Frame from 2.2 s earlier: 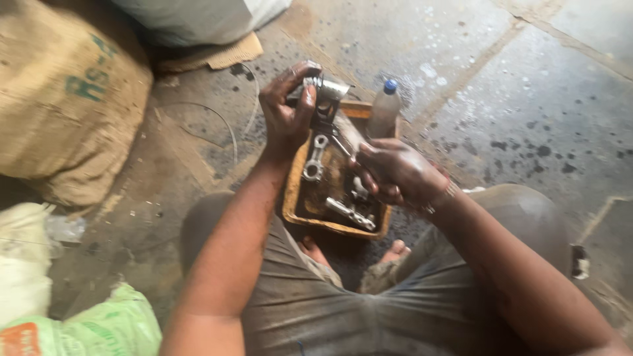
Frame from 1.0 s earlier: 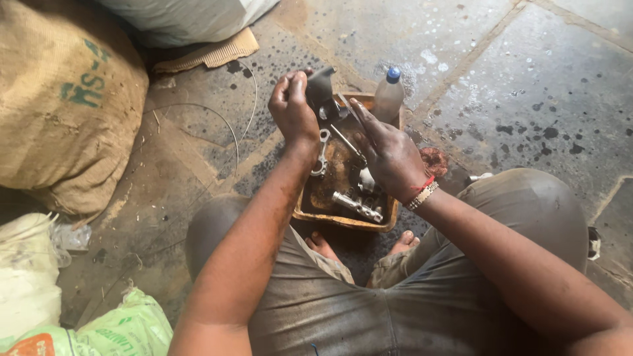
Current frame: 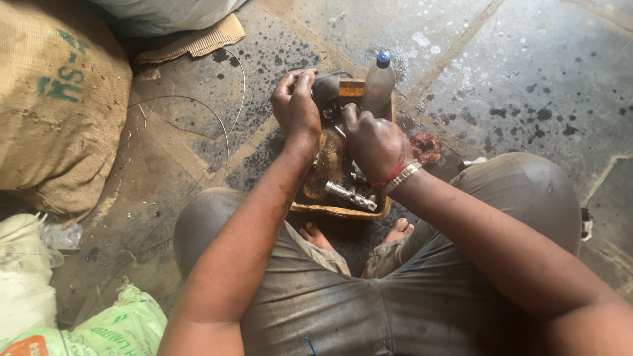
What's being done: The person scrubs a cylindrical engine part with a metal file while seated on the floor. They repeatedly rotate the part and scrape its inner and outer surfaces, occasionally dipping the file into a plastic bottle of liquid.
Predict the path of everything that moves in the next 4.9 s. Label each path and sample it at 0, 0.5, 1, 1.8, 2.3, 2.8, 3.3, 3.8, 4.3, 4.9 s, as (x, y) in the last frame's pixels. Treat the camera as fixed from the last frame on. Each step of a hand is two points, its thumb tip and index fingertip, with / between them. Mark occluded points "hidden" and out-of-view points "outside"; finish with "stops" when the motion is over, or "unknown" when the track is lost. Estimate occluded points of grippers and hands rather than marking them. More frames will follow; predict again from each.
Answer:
dark metal engine piston: (325, 95) (329, 104) (330, 106) (307, 98) (304, 82) (289, 79) (288, 83) (311, 105) (326, 107) (324, 103)
flat metal file: (342, 111) (344, 114) (349, 116) (357, 106) (324, 116) (325, 133) (392, 100) (357, 107) (357, 125) (370, 117)
left hand: (306, 80)/(312, 77) (309, 81)/(317, 80) (310, 84)/(314, 81) (280, 78)/(292, 74) (247, 80)/(286, 64) (225, 85)/(264, 56) (235, 68)/(279, 48) (281, 82)/(305, 68) (314, 83)/(323, 75) (313, 76)/(320, 69)
right hand: (360, 131)/(357, 109) (356, 127)/(355, 122) (356, 128)/(351, 123) (371, 119)/(370, 129) (346, 133)/(334, 111) (340, 151)/(331, 152) (396, 104)/(396, 109) (382, 110)/(381, 106) (377, 136)/(370, 138) (382, 124)/(375, 126)

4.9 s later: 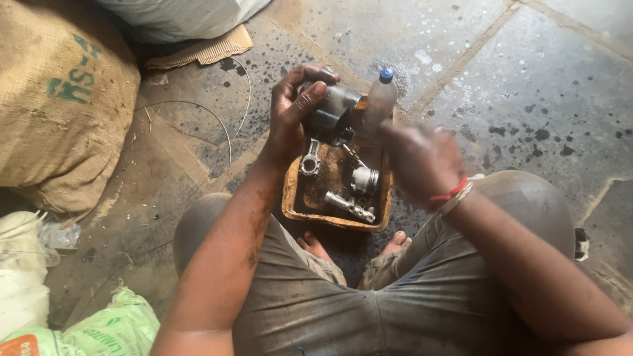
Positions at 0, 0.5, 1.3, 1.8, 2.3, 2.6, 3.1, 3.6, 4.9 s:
dark metal engine piston: (330, 112) (328, 115) (338, 129) (336, 130) (321, 126) (327, 131) (328, 133) (329, 137) (318, 140)
flat metal file: (374, 129) (377, 114) (377, 126) (372, 129) (381, 130) (369, 129) (367, 131) (369, 132) hidden
left hand: (322, 85)/(329, 79) (308, 80)/(331, 81) (323, 84)/(349, 100) (326, 83)/(349, 105) (299, 77)/(332, 94) (307, 83)/(336, 101) (311, 85)/(341, 105) (319, 89)/(343, 109) (296, 130)/(313, 107)
right hand: (386, 136)/(378, 138) (405, 108)/(391, 116) (403, 106)/(382, 125) (380, 117)/(375, 133) (382, 127)/(379, 131) (376, 122)/(376, 129) (374, 129)/(373, 128) (362, 133)/(366, 141) (352, 149)/(367, 157)

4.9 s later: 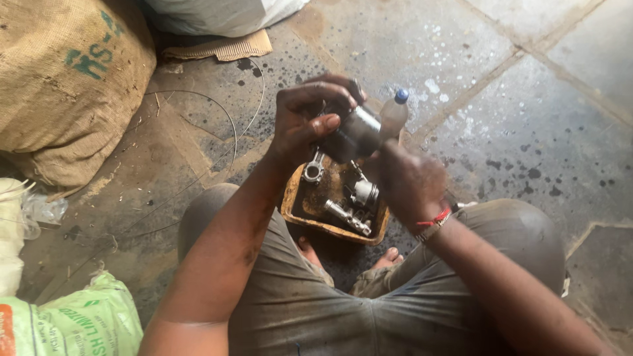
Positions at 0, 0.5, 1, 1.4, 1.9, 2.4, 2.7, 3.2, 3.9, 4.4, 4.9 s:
dark metal engine piston: (351, 134) (337, 125) (363, 122) (373, 128) (329, 103) (340, 111) (339, 109) (339, 119) (328, 123) (352, 144) (358, 136)
flat metal file: hidden (376, 143) (406, 110) (427, 107) (385, 126) (380, 132) (380, 128) (394, 131) (359, 150) (366, 158) (373, 149)
left hand: (334, 122)/(350, 104) (318, 109)/(332, 91) (335, 104)/(369, 58) (351, 94)/(384, 105) (289, 79)/(325, 64) (299, 87)/(335, 72) (298, 88)/(334, 70) (297, 98)/(335, 72) (312, 119)/(344, 86) (368, 150)/(368, 115) (364, 123)/(370, 105)
right hand: (371, 152)/(384, 161) (387, 145)/(383, 157) (391, 139)/(389, 133) (417, 116)/(419, 116) (390, 137)/(388, 142) (384, 145)/(385, 149) (381, 140)/(382, 153) (398, 142)/(398, 151) (381, 158)/(371, 144) (374, 170)/(373, 170) (374, 154)/(378, 158)

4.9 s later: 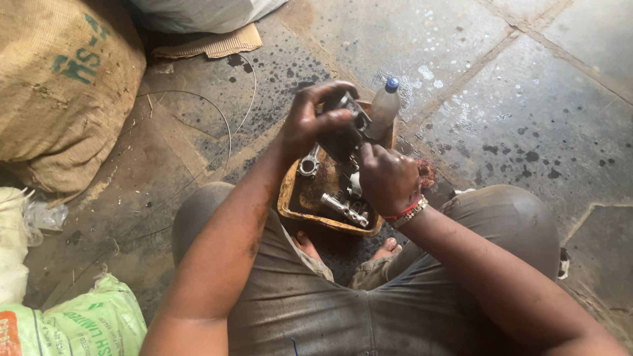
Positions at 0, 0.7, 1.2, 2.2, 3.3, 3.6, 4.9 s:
dark metal engine piston: (343, 129) (305, 109) (289, 100) (339, 124) (302, 98) (301, 91) (300, 90)
flat metal file: (361, 141) (345, 144) (345, 138) (369, 136) (349, 140) (344, 135) (320, 157)
left hand: (348, 115)/(355, 97) (275, 93)/(318, 70) (241, 72)/(293, 55) (314, 100)/(348, 92) (259, 76)/(305, 71) (248, 73)/(300, 64) (255, 85)/(300, 63)
right hand: (363, 146)/(367, 150) (357, 163)/(353, 155) (364, 156)/(359, 137) (367, 150)/(371, 137) (367, 157)/(358, 152) (363, 155)/(355, 153) (335, 168)/(329, 170)

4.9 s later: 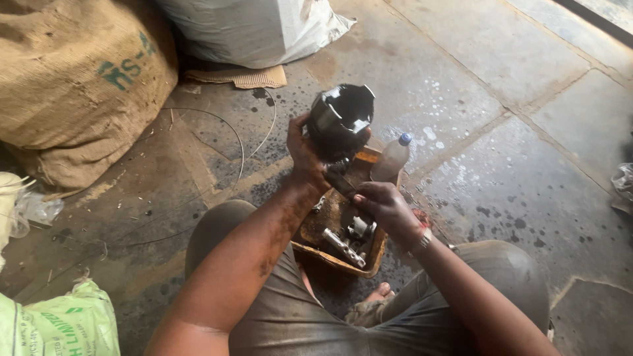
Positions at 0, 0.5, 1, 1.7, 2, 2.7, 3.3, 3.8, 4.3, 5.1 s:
dark metal engine piston: (341, 122) (350, 135) (358, 139) (373, 153) (374, 153) (360, 155) (358, 146) (354, 143) (361, 148) (354, 141)
flat metal file: (342, 185) (397, 166) (395, 171) (395, 169) (395, 172) (383, 180) (390, 178) (384, 163) (382, 173) (385, 161)
left hand: (304, 110)/(345, 99) (313, 115)/(350, 97) (322, 118)/(358, 103) (353, 136)/(378, 129) (357, 142)/(380, 133) (355, 128)/(364, 125) (346, 118)/(350, 111) (335, 114)/(353, 118) (348, 119)/(361, 119) (341, 113)/(354, 115)
right hand: (355, 197)/(349, 198) (415, 186)/(403, 189) (405, 182)/(399, 196) (403, 181)/(407, 183) (404, 185)/(398, 183) (386, 185)/(388, 202) (405, 183)/(400, 187) (396, 182)/(395, 168) (393, 181)/(389, 188) (392, 177)/(390, 188)

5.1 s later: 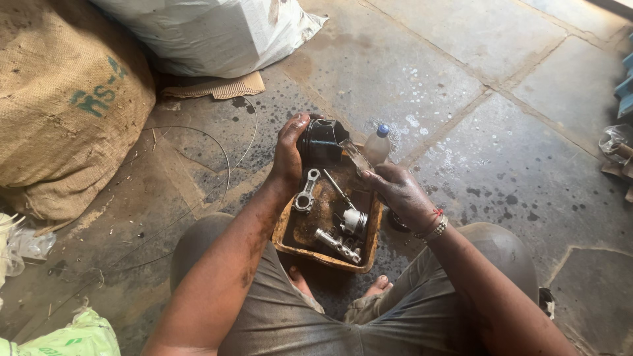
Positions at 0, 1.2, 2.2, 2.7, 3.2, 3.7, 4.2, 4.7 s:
dark metal engine piston: (322, 142) (324, 137) (330, 143) (326, 144) (333, 153) (322, 139) (330, 145) (331, 147)
flat metal file: (357, 158) (359, 157) (354, 170) (356, 163) (374, 141) (379, 147) (396, 127) (370, 146)
left hand: (305, 116)/(319, 116) (307, 115)/(311, 113) (322, 132)/(322, 119) (327, 145)/(326, 122) (331, 152)/(336, 132) (303, 126)/(321, 111) (302, 121)/(330, 117) (305, 120)/(332, 118)
right hand: (366, 173)/(366, 184) (368, 172)/(371, 172) (351, 183)/(359, 186) (356, 183)/(361, 188) (379, 164)/(381, 168) (387, 163)/(386, 171) (404, 142)/(397, 161) (377, 165)/(372, 169)

